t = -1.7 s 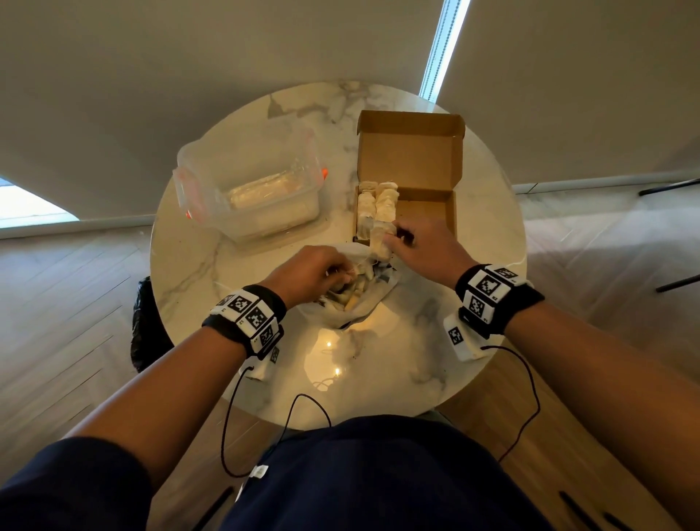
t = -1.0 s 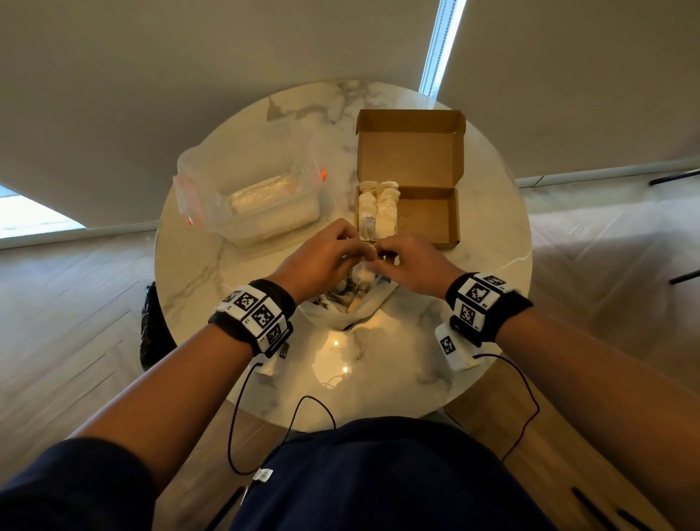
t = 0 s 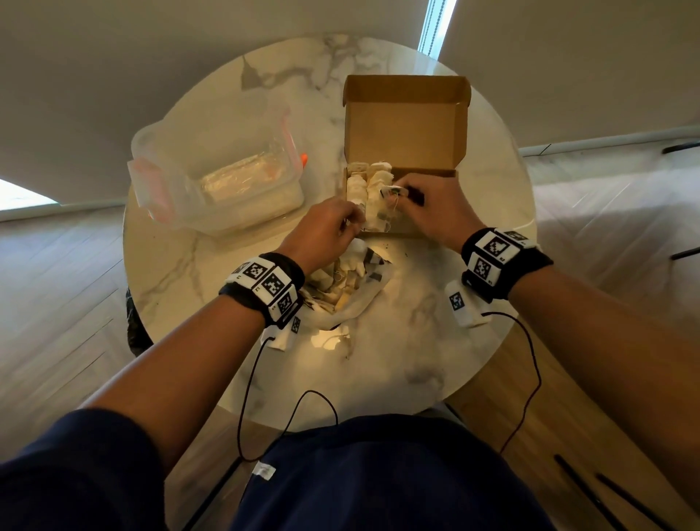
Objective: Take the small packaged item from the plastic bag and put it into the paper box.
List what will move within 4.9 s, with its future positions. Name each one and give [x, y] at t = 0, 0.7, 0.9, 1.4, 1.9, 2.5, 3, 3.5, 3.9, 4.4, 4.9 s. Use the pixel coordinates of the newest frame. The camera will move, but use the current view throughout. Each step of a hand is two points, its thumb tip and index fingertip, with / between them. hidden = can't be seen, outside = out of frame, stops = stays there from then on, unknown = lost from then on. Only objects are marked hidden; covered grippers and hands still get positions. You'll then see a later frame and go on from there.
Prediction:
thin white plastic bag: [345, 289] [345, 289] [345, 289] [345, 289] [332, 285] [330, 289] [323, 302] [321, 309] stops
tea bag with green-red tag: [387, 200] [375, 213] stops
tea bags with yellow tag: hidden hidden hidden hidden hidden hidden [320, 288] [325, 284] [328, 284] [328, 281] [340, 275]
left hand: [358, 224]/[363, 222] [355, 231]/[364, 231] [355, 229]/[363, 230] [335, 250]/[341, 248] [306, 282]/[317, 262] [307, 286]/[313, 263] [319, 281]/[321, 277] [321, 284]/[320, 275] [318, 277]/[329, 269] [325, 276]/[334, 265] [332, 269]/[337, 261]
right hand: [391, 195]/[391, 193] [376, 227]/[381, 215] [378, 226]/[382, 212] [368, 228]/[365, 225] [354, 282]/[347, 282] [355, 285]/[349, 284] [332, 291]/[332, 279] [338, 280]/[337, 282] [327, 303]/[345, 277] [327, 290]/[341, 278] [324, 282]/[341, 281]

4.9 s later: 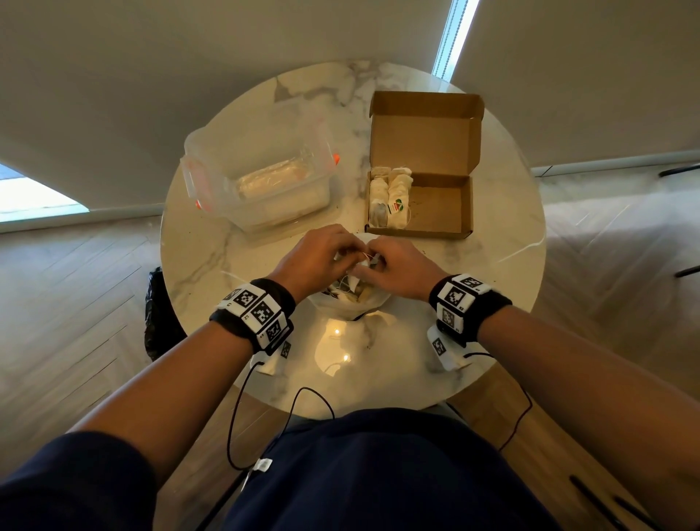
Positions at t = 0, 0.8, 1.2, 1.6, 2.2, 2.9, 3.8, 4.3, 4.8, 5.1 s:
thin white plastic bag: [352, 291] [358, 281] [364, 285] [364, 285] [364, 285] [364, 285] [364, 285] [360, 278] [356, 281] [356, 285]
tea bags with yellow tag: [370, 258] [376, 249] [366, 258] [376, 248] [433, 180] [419, 178] stops
left hand: [361, 256]/[365, 249] [349, 277]/[346, 276] [355, 262]/[357, 243] [371, 245]/[370, 240] [403, 225]/[405, 220] [392, 228]/[403, 228] [356, 253]/[360, 248] [356, 274]/[361, 258] [349, 261]/[353, 257] [350, 260]/[353, 253]
right hand: [352, 268]/[368, 268] [380, 246]/[385, 257] [374, 258]/[369, 254] [378, 260]/[376, 254] [438, 184]/[441, 192] [419, 191]/[423, 186] [394, 224]/[391, 222] [385, 266]/[379, 266] [376, 278]/[372, 262] [367, 266]/[367, 263]

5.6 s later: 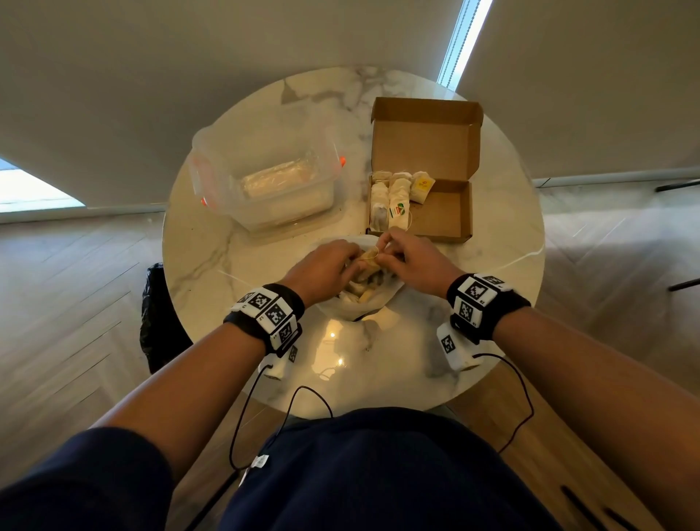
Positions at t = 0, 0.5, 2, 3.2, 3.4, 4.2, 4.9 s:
cream tea bags: [370, 259] [366, 262] [376, 261] [385, 236] [405, 207] [420, 195] [420, 195]
left hand: [364, 263]/[360, 262] [357, 264]/[366, 257] [347, 276]/[349, 277] [384, 229]/[384, 219] [384, 210]/[385, 203] [389, 231]/[397, 232] [382, 229]/[388, 228]
right hand: [378, 257]/[378, 252] [382, 266]/[373, 256] [379, 267]/[379, 261] [386, 239]/[392, 243] [410, 209]/[415, 214] [430, 195]/[439, 191] [420, 205]/[423, 199]

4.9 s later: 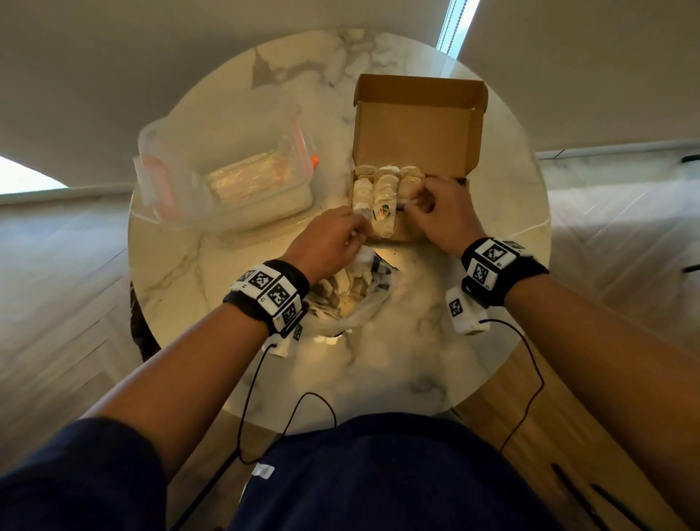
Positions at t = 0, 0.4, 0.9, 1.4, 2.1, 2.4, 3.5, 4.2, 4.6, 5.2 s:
thin white plastic bag: [350, 291] [350, 291] [339, 292] [330, 305] [338, 291] [347, 293] stops
tea bags with grey tag: hidden hidden hidden [334, 279] [352, 273] [344, 277] [350, 285] [383, 221] [412, 200] [406, 200]
left hand: [362, 238]/[370, 235] [334, 280]/[342, 273] [331, 291]/[343, 279] [332, 272]/[332, 267] [324, 284]/[328, 277] [331, 276]/[332, 264] [340, 282]/[345, 271] [364, 233]/[365, 231] [369, 239]/[375, 235] [367, 237]/[377, 235]
right hand: [408, 206]/[412, 199] [365, 260]/[362, 257] [367, 281]/[360, 278] [335, 282]/[342, 274] [354, 275]/[360, 277] [356, 269]/[359, 269] [358, 287]/[361, 274] [386, 229]/[394, 226] [414, 203]/[423, 195] [405, 214]/[411, 199]

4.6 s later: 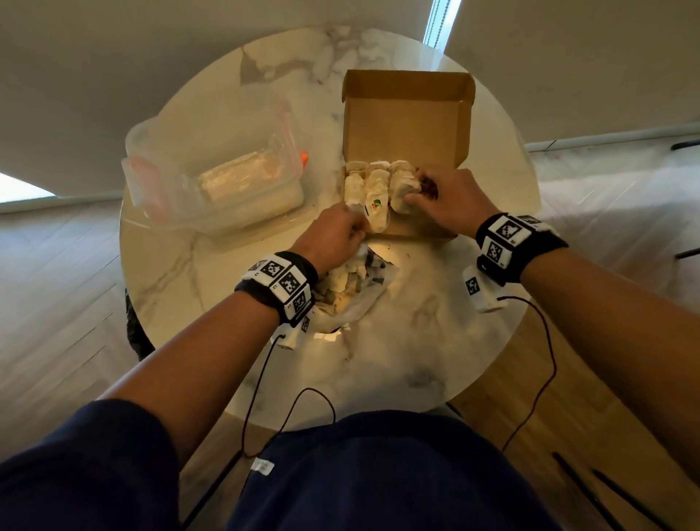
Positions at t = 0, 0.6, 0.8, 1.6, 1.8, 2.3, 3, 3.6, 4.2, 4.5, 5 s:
thin white plastic bag: [349, 288] [349, 288] [349, 288] [333, 285] [335, 282] [338, 288] [330, 298] [330, 289] [334, 285] [335, 286] [343, 289]
tea bags with grey tag: [404, 194] [397, 193] [398, 193] [395, 206] stops
white tea bags: hidden hidden hidden hidden hidden [339, 273] [341, 279] [343, 266] [355, 266] [354, 267] [350, 252]
left hand: [362, 234]/[368, 230] [361, 232]/[370, 230] [361, 233]/[369, 230] [327, 292]/[337, 276] [335, 288]/[342, 254] [341, 268]/[337, 262] [326, 278]/[328, 261] [330, 297]/[332, 280] [334, 294]/[323, 298] [333, 283]/[330, 263] [337, 272]/[343, 263]
right hand: [406, 196]/[415, 189] [398, 208]/[403, 193] [394, 207]/[404, 191] [357, 268]/[352, 269] [361, 269]/[355, 269] [362, 271]/[353, 258] [351, 280]/[347, 271] [345, 264]/[362, 278] [354, 257]/[357, 258] [354, 259]/[358, 261] [354, 249]/[355, 247]

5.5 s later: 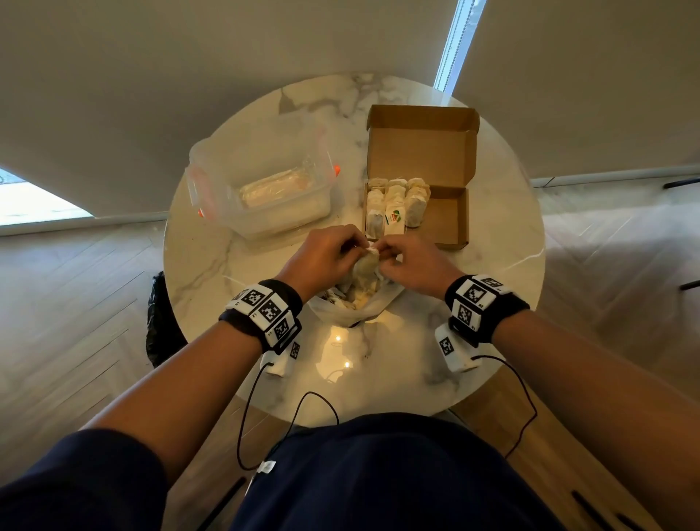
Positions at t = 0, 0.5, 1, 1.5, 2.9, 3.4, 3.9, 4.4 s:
white tea bags: [367, 263] [402, 216] [419, 216] [415, 210] stops
cream tea bag: hidden hidden hidden hidden [348, 283] [354, 277] [356, 274] [366, 256]
left hand: [363, 251]/[367, 247] [392, 215]/[394, 205] [383, 236]/[388, 234] [384, 236]/[389, 236] [337, 285]/[340, 281] [339, 279]/[341, 279] [349, 264]/[349, 254] [332, 287]/[332, 280]
right hand: [379, 264]/[370, 253] [403, 220]/[404, 224] [420, 214]/[421, 218] [413, 224]/[417, 211] [370, 289]/[355, 280] [363, 273]/[360, 274] [357, 273]/[361, 276] [369, 257]/[370, 257]

